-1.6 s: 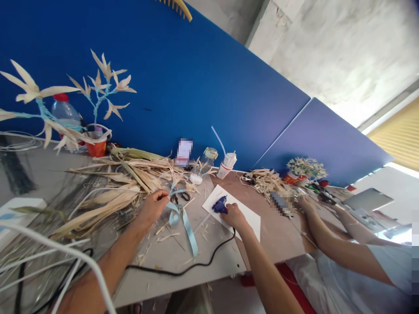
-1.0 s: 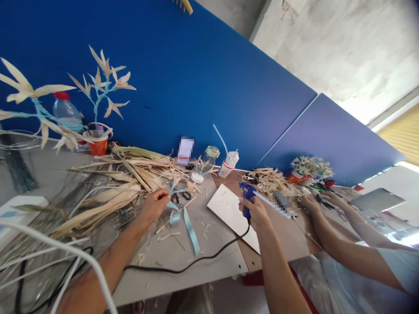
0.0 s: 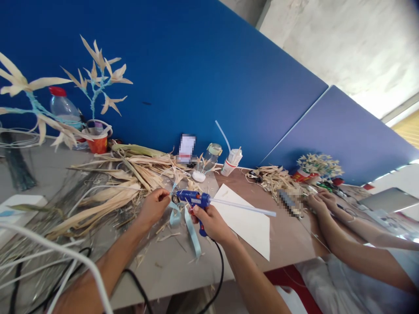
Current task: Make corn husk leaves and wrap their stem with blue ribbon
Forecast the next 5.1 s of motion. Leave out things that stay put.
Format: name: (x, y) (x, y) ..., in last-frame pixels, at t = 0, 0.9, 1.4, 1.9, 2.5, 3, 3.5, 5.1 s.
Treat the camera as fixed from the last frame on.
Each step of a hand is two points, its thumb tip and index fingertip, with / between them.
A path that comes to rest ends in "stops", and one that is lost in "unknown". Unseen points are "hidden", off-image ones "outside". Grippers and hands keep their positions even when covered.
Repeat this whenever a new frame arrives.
blue hot glue gun: (194, 200) (191, 200) (187, 202) (189, 201) (189, 200) (186, 201) (195, 197) (194, 199)
right hand: (192, 205)/(191, 217) (189, 209)/(190, 219) (186, 210)/(186, 216) (186, 209)/(185, 215) (187, 206)/(188, 216) (184, 210)/(186, 213) (193, 206)/(191, 211) (191, 209)/(193, 220)

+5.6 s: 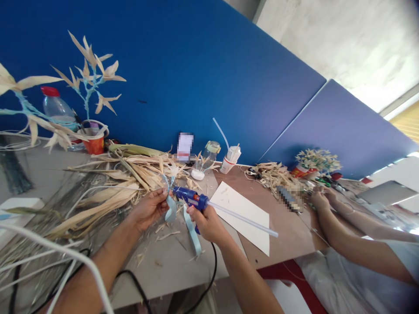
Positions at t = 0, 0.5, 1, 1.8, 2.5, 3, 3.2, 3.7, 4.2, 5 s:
blue hot glue gun: (192, 198) (194, 198) (204, 196) (208, 195) (227, 191) (241, 193) (236, 199) (229, 206) stops
corn husk leaf sprig with blue-wrapped stem: (169, 185) (170, 185) (171, 184) (171, 184) (168, 181) (170, 180) (170, 181) (167, 179) (165, 175) (163, 178)
light blue ribbon: (187, 219) (188, 219) (188, 218) (188, 219) (188, 219) (188, 219) (188, 219) (187, 219) (164, 193) (163, 191)
right hand: (190, 207)/(190, 217) (192, 207)/(196, 218) (199, 204)/(193, 205) (206, 201)/(201, 210) (225, 195)/(217, 200) (235, 197)/(232, 202) (231, 203)/(234, 203) (231, 212)/(234, 209) (162, 192)/(164, 187) (159, 195)/(159, 197)

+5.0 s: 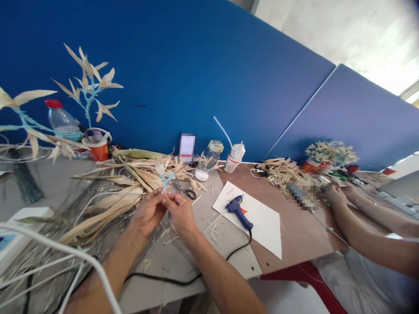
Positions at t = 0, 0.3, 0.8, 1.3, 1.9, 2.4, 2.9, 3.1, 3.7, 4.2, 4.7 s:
corn husk leaf sprig with blue-wrapped stem: (165, 181) (169, 183) (166, 186) (163, 184) (173, 180) (173, 180) (174, 181) (174, 180) (168, 183) (160, 188) (166, 186)
light blue ribbon: (165, 195) (168, 198) (171, 221) (166, 204) (175, 219) (176, 219) (178, 219) (178, 218) (175, 222) (171, 226) (167, 231)
right hand: (162, 199)/(162, 201) (167, 200)/(167, 204) (164, 204)/(168, 207) (163, 205)/(166, 209) (171, 200)/(175, 203) (171, 200)/(174, 203) (172, 199)/(176, 203) (172, 199)/(176, 203) (168, 204)/(172, 207) (161, 211)/(166, 212) (169, 209)/(168, 212)

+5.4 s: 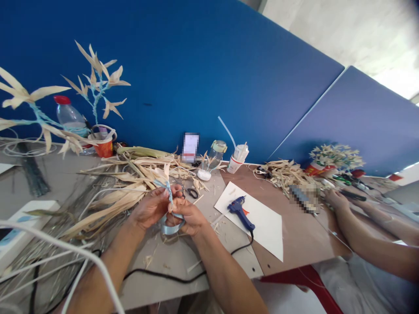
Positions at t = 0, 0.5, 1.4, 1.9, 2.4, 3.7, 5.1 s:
light blue ribbon: (170, 229) (171, 228) (174, 226) (173, 225) (174, 224) (174, 211) (172, 217)
left hand: (172, 193)/(172, 191) (173, 191)/(174, 188) (175, 193)/(178, 187) (172, 188)/(168, 185) (173, 190)/(171, 185) (179, 193)/(175, 200) (178, 191)/(176, 196)
right hand: (173, 209)/(171, 211) (172, 207)/(171, 209) (175, 202)/(177, 205) (174, 205)/(176, 207) (176, 203)/(178, 206) (171, 199)/(175, 203) (173, 200)/(174, 204)

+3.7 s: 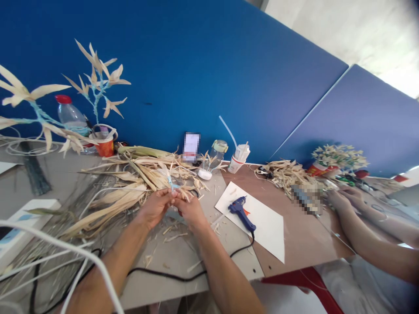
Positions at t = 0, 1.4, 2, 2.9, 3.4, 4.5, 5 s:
light blue ribbon: (174, 210) (172, 217) (174, 214) (176, 224) (192, 238) (193, 235) (191, 234)
right hand: (171, 199)/(175, 203) (173, 200)/(174, 204) (171, 199)/(176, 203) (171, 204)/(177, 207) (168, 205)/(173, 208) stops

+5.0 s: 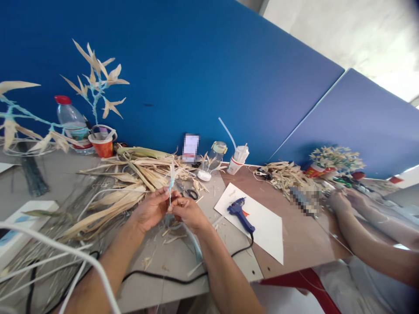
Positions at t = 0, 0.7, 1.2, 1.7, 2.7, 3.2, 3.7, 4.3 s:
corn husk leaf sprig with blue-wrapped stem: (172, 183) (169, 185) (167, 188) (163, 188) (159, 191) (158, 189) (159, 188) hidden
light blue ribbon: (191, 235) (193, 241) stops
left hand: (173, 192)/(174, 192) (172, 186)/(167, 186) (168, 187)/(169, 185) (167, 188)/(161, 188) (164, 188)/(159, 189) (166, 188)/(158, 188) (160, 187)/(160, 181) unknown

